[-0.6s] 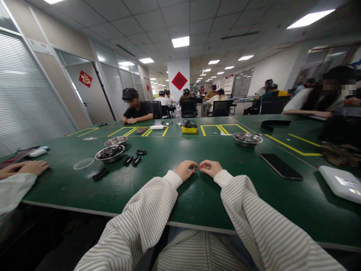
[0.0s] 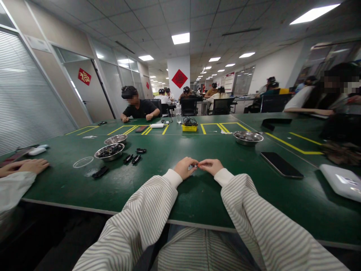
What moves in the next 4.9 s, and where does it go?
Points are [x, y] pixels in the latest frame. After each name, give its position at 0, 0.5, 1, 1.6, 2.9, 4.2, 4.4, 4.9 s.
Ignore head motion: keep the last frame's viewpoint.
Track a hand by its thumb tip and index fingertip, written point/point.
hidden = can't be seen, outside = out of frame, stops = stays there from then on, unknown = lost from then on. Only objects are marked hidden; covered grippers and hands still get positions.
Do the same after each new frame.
small dark adapter with silver plug: [192, 166] [194, 167] hidden hidden [157, 164] [194, 163] stops
small orange connector cap: [199, 165] [199, 166] [184, 159] [167, 152] [207, 164] [200, 163] stops
left hand: [196, 169]/[198, 165] [197, 170]/[199, 167] [168, 153]/[168, 151] [159, 161]/[159, 154] [175, 160]/[175, 152] [198, 167]/[199, 159] [199, 167]/[198, 159] [199, 168]/[200, 163]

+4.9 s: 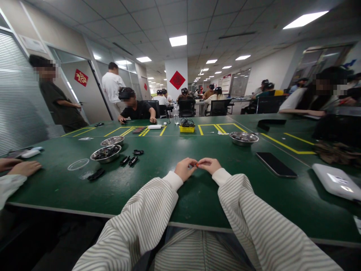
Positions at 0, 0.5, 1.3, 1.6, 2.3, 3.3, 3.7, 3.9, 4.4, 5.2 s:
small dark adapter with silver plug: [192, 166] hidden hidden [160, 153] [160, 153] hidden hidden hidden hidden hidden
left hand: [196, 169]/[197, 164] [174, 155]/[176, 153] [166, 152]/[168, 149] [172, 155]/[176, 155] [200, 172]/[205, 167] [164, 156]/[163, 152] [180, 162]/[183, 159] [194, 170]/[196, 168] [192, 168]/[194, 165] [195, 164]/[196, 163]
right hand: [198, 167]/[197, 165] [199, 167]/[196, 166] [199, 167]/[196, 167] [199, 167]/[196, 167] [206, 160]/[202, 159] [196, 174]/[194, 172] [199, 170]/[200, 170] [200, 169]/[202, 170] [200, 170]/[198, 169] [199, 166]/[196, 163]

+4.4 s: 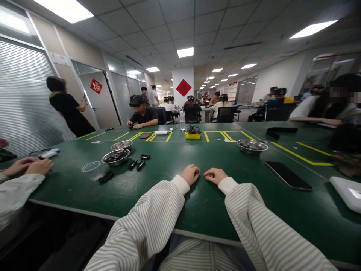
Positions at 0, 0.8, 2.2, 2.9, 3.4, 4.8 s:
left hand: [198, 175]/[200, 172] [201, 171]/[202, 170] [202, 173]/[201, 171] [202, 175]/[205, 171] [171, 161]/[172, 158] [174, 162]/[170, 160]
right hand: [206, 178]/[204, 177] [205, 173]/[202, 170] [205, 172]/[203, 169] [205, 173]/[204, 172] stops

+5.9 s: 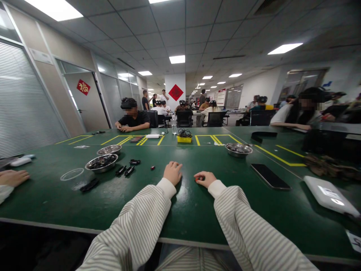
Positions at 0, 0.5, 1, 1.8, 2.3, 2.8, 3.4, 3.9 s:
small dark adapter with silver plug: [153, 168] [168, 172] [186, 177] [189, 175] [189, 174] [188, 175] [189, 176] hidden
left hand: [181, 173]/[182, 166] [163, 168]/[163, 170] [187, 179]/[190, 175] [192, 178]/[193, 175] [191, 177]/[192, 173] [192, 178]/[192, 175] [192, 179]/[194, 173] [164, 165]/[165, 164]

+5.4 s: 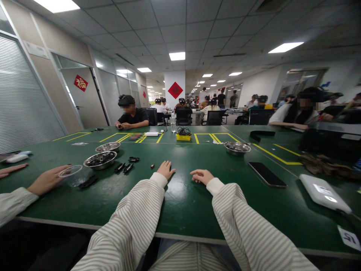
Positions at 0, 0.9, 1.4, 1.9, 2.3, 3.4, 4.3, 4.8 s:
small dark adapter with silver plug: [152, 166] [152, 166] hidden hidden hidden [188, 173] stops
left hand: [175, 170]/[171, 163] [197, 168]/[194, 161] [158, 164]/[153, 162] [177, 171]/[179, 168] [191, 180]/[191, 178] [190, 175]/[190, 174] stops

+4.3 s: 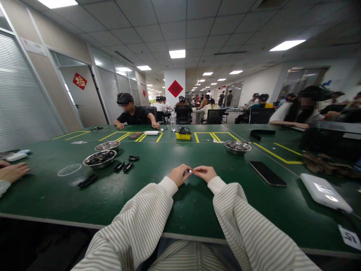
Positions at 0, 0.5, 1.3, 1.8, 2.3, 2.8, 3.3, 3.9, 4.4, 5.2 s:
small dark adapter with silver plug: [189, 172] [189, 173] hidden hidden hidden [154, 164] [167, 168] [185, 174] [186, 174] [189, 173]
small orange connector cap: hidden hidden [163, 161] [164, 160] [177, 164] [189, 169] [203, 174] [199, 175] [197, 174] [197, 173]
left hand: [191, 174]/[191, 171] [192, 176]/[192, 172] [163, 162]/[164, 162] [155, 161]/[155, 162] [169, 164]/[168, 162] [201, 189]/[204, 178] [158, 163]/[158, 163] [187, 176]/[189, 171] [188, 175]/[191, 174] [191, 176]/[192, 174]
right hand: [195, 173]/[193, 171] [195, 173]/[195, 172] [195, 174]/[195, 173] [195, 174]/[195, 174] [195, 175]/[194, 174] [203, 174]/[199, 171] [200, 177]/[198, 176] [196, 178]/[196, 176] [196, 178]/[194, 176] [196, 175]/[194, 172]

